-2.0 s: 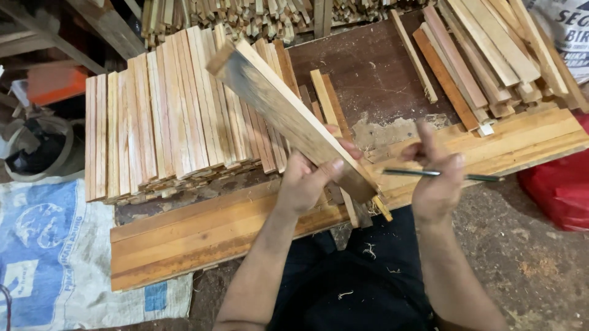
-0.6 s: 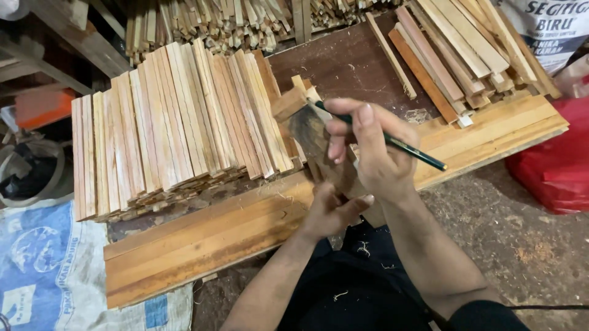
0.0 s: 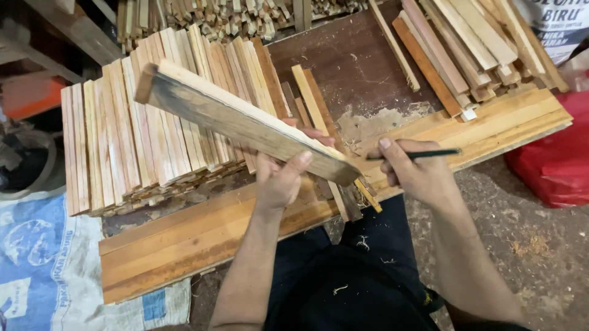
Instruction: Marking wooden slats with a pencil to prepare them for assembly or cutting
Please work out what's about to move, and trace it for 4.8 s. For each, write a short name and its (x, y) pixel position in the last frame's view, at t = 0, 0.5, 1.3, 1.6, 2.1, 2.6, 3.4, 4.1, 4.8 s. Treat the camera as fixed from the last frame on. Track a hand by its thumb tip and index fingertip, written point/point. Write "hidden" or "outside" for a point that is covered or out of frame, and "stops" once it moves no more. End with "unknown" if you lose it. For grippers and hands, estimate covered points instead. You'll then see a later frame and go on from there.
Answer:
wooden template with dark stain and end stop: (253, 129) (304, 148) (249, 130) (237, 138) (222, 138) (227, 138) (286, 147) (306, 117) (304, 128)
dark green pencil: (412, 154) (365, 133) (352, 151) (340, 131) (273, 121) (266, 118) (347, 136) (364, 155) (352, 179)
pale wooden slat: (258, 115) (311, 128) (286, 103) (292, 103) (227, 96) (231, 97) (242, 101) stops
yellowish wooden slat: (318, 121) (318, 121) (318, 121) (318, 121) (318, 121) (318, 121) (321, 120) (295, 118) (309, 128)
left hand: (311, 152)/(294, 118) (352, 186)/(352, 182) (272, 141)/(264, 117) (233, 137)/(233, 119) (217, 137)/(218, 119) (224, 139)/(225, 122) (292, 152)/(264, 121) (317, 147)/(330, 139) (340, 164)/(330, 137)
right hand: (379, 139)/(375, 164) (337, 115)/(316, 118) (332, 155)/(326, 161) (325, 134)/(319, 122) (260, 132)/(260, 127) (260, 128)/(255, 116) (330, 146)/(337, 149) (334, 155)/(333, 173) (331, 183)/(343, 148)

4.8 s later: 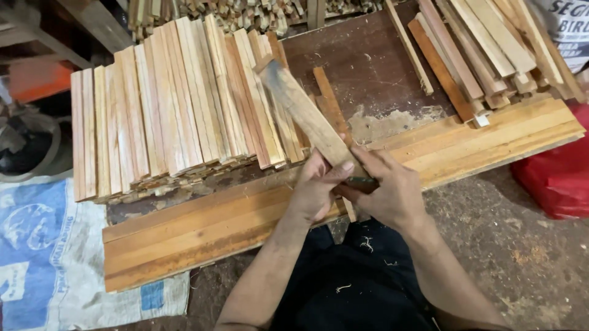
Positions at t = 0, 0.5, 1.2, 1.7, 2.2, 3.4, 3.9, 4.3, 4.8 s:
wooden template with dark stain and end stop: (315, 127) (313, 130) (311, 129) (302, 132) (260, 123) (335, 157) (259, 120) (263, 141) (204, 135)
dark green pencil: (361, 181) (366, 197) (365, 203) (446, 172) (407, 176) (392, 131) (414, 160) (342, 166) (247, 102)
yellowish wooden slat: (320, 127) (321, 120) (318, 120) (314, 122) (268, 108) (348, 143) (270, 106) (280, 122) (234, 91)
left hand: (350, 165)/(340, 137) (350, 163)/(338, 127) (348, 161)/(335, 123) (344, 157)/(328, 116) (301, 133)/(276, 92) (368, 196)/(360, 171) (305, 135)/(287, 94) (264, 147)/(266, 127) (198, 132)/(208, 117)
right hand: (339, 184)/(353, 149) (347, 190)/(352, 162) (350, 189)/(354, 163) (471, 151)/(410, 137) (390, 160)/(377, 175) (362, 107)/(342, 106) (393, 139)/(375, 146) (324, 166)/(316, 146) (242, 112)/(256, 122)

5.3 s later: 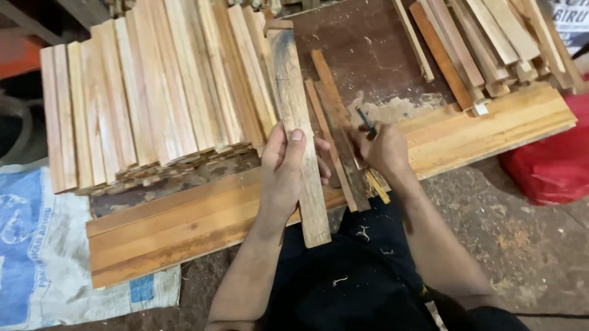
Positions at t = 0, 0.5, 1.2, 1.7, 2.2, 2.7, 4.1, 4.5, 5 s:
wooden template with dark stain and end stop: (298, 136) (319, 152) (338, 135) (326, 155) (330, 154) (314, 139) (339, 132) (383, 101) (335, 115)
dark green pencil: (366, 121) (390, 126) (384, 157) (379, 136) (281, 102) (353, 145) (382, 153) (423, 143) (387, 169)
whitish wooden slat with orange-brown side: (338, 109) (361, 106) (329, 112) (326, 100) (237, 87) (246, 97) stops
cream wooden slat with brown side: hidden (344, 152) hidden hidden hidden (337, 151) (340, 132) (331, 126) (326, 129)
left hand: (295, 130)/(299, 118) (322, 140)/(297, 114) (343, 122)/(358, 122) (322, 132)/(330, 160) (337, 164)/(342, 152) (324, 145)/(333, 134) (345, 129)/(363, 135) (351, 144)/(341, 113) (355, 151)/(346, 125)
right hand: (351, 136)/(359, 136) (369, 133)/(366, 153) (369, 159)/(364, 182) (353, 153)/(350, 148) (268, 121)/(264, 114) (339, 167)/(356, 157) (356, 160)/(356, 174) (402, 133)/(395, 144) (356, 175)/(369, 146)

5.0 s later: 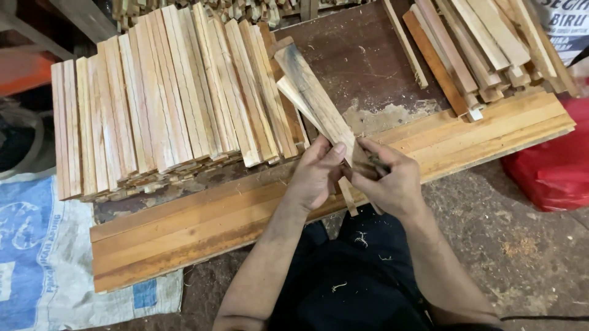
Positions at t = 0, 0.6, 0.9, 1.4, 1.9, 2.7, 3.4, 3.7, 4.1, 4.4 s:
wooden template with dark stain and end stop: (326, 115) (319, 134) (320, 142) (312, 137) (302, 121) (283, 121) (342, 159) (341, 158) (286, 128) (288, 125)
dark green pencil: (379, 167) (376, 193) (382, 199) (403, 178) (403, 178) (409, 169) (397, 134) (417, 141) (399, 164) (424, 162)
cream wooden slat with brown side: (318, 129) (324, 132) (328, 132) (321, 123) (315, 108) (301, 105) (363, 149) (362, 148) (305, 115) (312, 111)
left hand: (346, 150)/(338, 125) (342, 156)/(352, 130) (344, 153)/(349, 128) (335, 148)/(335, 116) (350, 159)/(350, 134) (347, 158)/(343, 127) (376, 206)/(381, 191) (373, 204)/(375, 192) (347, 166)/(348, 146) (343, 160)/(339, 136)
right hand: (348, 174)/(361, 144) (352, 184)/(361, 160) (353, 189)/(361, 167) (378, 172)/(370, 173) (376, 175)/(377, 191) (396, 141)/(369, 155) (370, 105)/(350, 107) (377, 112)/(357, 120) (370, 143)/(356, 160) (398, 142)/(385, 144)

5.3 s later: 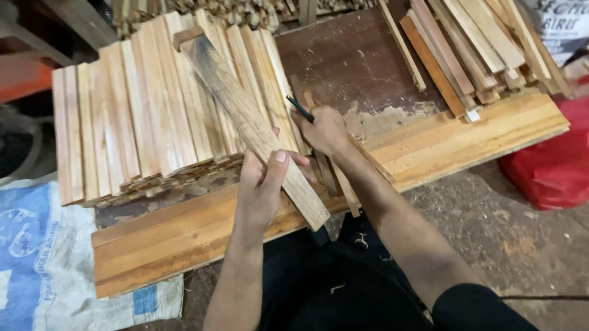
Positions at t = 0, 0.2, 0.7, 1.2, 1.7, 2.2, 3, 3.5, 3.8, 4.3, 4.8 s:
wooden template with dark stain and end stop: (254, 131) (274, 131) (296, 139) (342, 154) (344, 149) (365, 119) (322, 147) (322, 147) (320, 145) (323, 149) (307, 147)
dark green pencil: (302, 110) (324, 120) (349, 159) (399, 154) (389, 161) (417, 157) (393, 213) (391, 217) (391, 220) (404, 202) (414, 182)
pinkish-brown wooden slat: (332, 154) (332, 154) (338, 156) (355, 146) (350, 165) (331, 160) (332, 145) (333, 144) (333, 141) (338, 143) (324, 134)
left hand: (282, 154)/(277, 128) (299, 157)/(291, 132) (319, 160)/(315, 142) (358, 158)/(334, 130) (360, 181)/(362, 191) (351, 175)/(348, 155) (360, 163)/(354, 142) (356, 166)/(352, 136) (355, 167)/(352, 135) (356, 168)/(353, 136) (352, 177)/(350, 143)
right hand: (295, 118)/(306, 130) (301, 125)/(313, 130) (346, 181)/(350, 182) (376, 169)/(371, 181) (357, 162)/(362, 179) (395, 155)/(389, 161) (366, 200)/(373, 173) (366, 203)/(374, 177) (365, 205)/(374, 178) (394, 188)/(388, 186) (396, 154)/(364, 165)

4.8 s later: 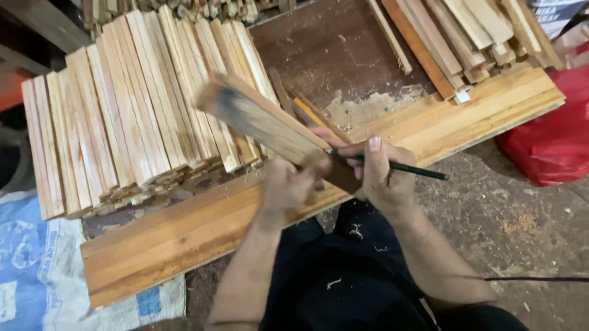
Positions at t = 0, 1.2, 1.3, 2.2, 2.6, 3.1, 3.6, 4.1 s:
wooden template with dark stain and end stop: (281, 138) (322, 155) (300, 145) (230, 146) (217, 147) (272, 154) (295, 166) (317, 143)
dark green pencil: (391, 165) (389, 147) (385, 147) (331, 124) (266, 94) (355, 118) (386, 118) (370, 135)
pinkish-brown wooden slat: (287, 121) (334, 140) (313, 128) (274, 83) (241, 88) (249, 89) stops
thin yellow wooden slat: hidden hidden hidden hidden hidden (345, 139) (351, 119) (312, 126)
left hand: (329, 165)/(324, 131) (362, 187)/(363, 173) (341, 177)/(343, 163) (237, 134)/(237, 108) (215, 135)/(216, 114) (275, 144)/(282, 131) (297, 150)/(270, 123) (336, 134)/(340, 151)
right hand: (370, 138)/(341, 152) (350, 122)/(332, 133) (352, 131)/(333, 140) (313, 128)/(309, 129) (260, 109)/(273, 113) (335, 136)/(346, 135) (368, 133)/(371, 146) (349, 146)/(354, 162)

